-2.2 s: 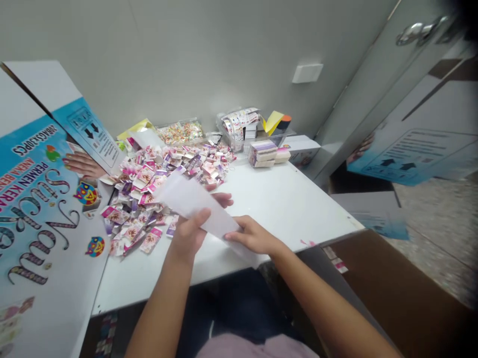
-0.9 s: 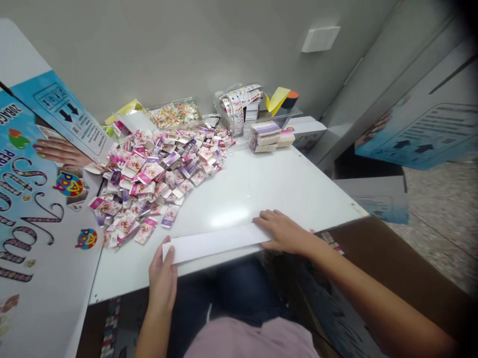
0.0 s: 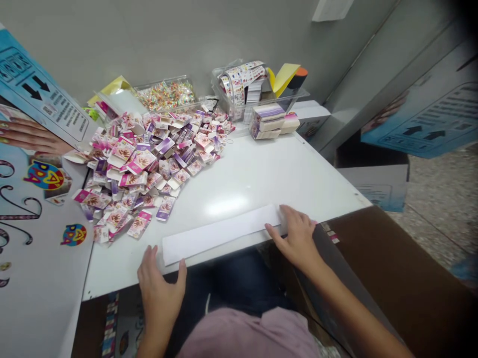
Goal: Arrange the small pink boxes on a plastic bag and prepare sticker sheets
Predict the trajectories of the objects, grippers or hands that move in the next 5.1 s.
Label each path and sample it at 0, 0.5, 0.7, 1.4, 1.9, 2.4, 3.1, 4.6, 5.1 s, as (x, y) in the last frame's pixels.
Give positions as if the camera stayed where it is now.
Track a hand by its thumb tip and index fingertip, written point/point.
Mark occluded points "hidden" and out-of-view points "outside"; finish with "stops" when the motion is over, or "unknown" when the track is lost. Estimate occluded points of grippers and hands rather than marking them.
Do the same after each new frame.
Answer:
stack of white-backed sticker sheets: (222, 233) (221, 248) (223, 252) (214, 234) (216, 232) (217, 232) (222, 231) (214, 250) (215, 223)
left hand: (181, 259)/(158, 242) (175, 276)/(185, 250) (170, 277)/(178, 253) (180, 247)/(178, 242) (180, 240)/(173, 232) (180, 242)/(175, 238) (179, 241)/(176, 239) (208, 221)/(209, 214) (218, 249)/(198, 229)
right hand: (268, 225)/(275, 206) (271, 241)/(254, 227) (278, 238)/(256, 229) (260, 226)/(259, 224) (262, 223)/(258, 222) (240, 233)/(241, 222) (265, 207)/(272, 216) (210, 271)/(219, 271) (215, 236)/(216, 246)

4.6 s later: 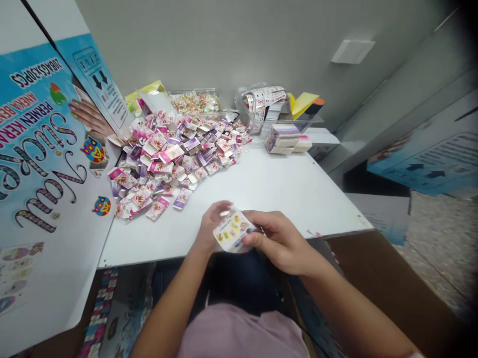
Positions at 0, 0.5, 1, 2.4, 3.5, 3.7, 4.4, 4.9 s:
stack of white-backed sticker sheets: (233, 231) (232, 212) (221, 216) (228, 226) (230, 227) (231, 227) (235, 228) (236, 228)
left hand: (226, 209)/(226, 206) (231, 235)/(219, 213) (209, 241)/(204, 225) (217, 235)/(214, 227) (216, 238)/(217, 224) (219, 235)/(221, 226) (220, 237)/(222, 223) (220, 233)/(221, 223)
right hand: (241, 233)/(244, 239) (230, 224)/(230, 233) (209, 237)/(208, 238) (239, 226)/(243, 223) (237, 233)/(238, 222) (237, 231)/(240, 224) (249, 228)/(242, 222) (248, 232)/(245, 225)

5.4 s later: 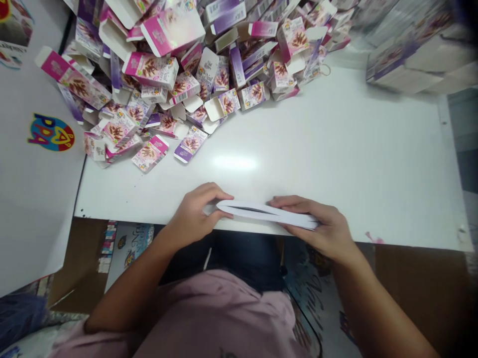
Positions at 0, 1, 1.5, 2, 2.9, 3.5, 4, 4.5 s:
stack of white-backed sticker sheets: (266, 214) (269, 227) (283, 229) (300, 242) hidden (151, 252) (108, 195) (83, 192)
right hand: (285, 224)/(285, 215) (282, 226)/(283, 219) (298, 226)/(313, 199) (299, 244)/(326, 220) (243, 311)/(242, 241) (187, 237)/(189, 219) (154, 198)/(154, 193) (324, 275)/(332, 294)

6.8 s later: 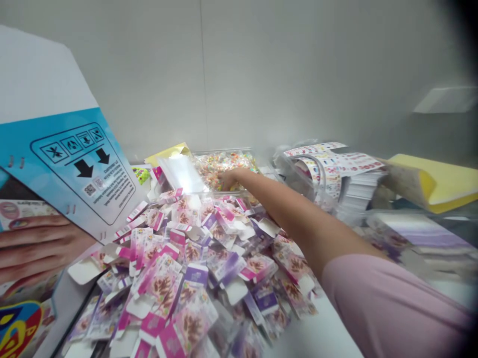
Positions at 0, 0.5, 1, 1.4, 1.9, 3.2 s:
handful of small wrapped candies: hidden (237, 160) (259, 143) (407, 332) outside outside
right hand: (219, 185)/(220, 181) (229, 170)/(230, 168) (255, 155)/(254, 144) (402, 334)/(383, 309) outside unknown

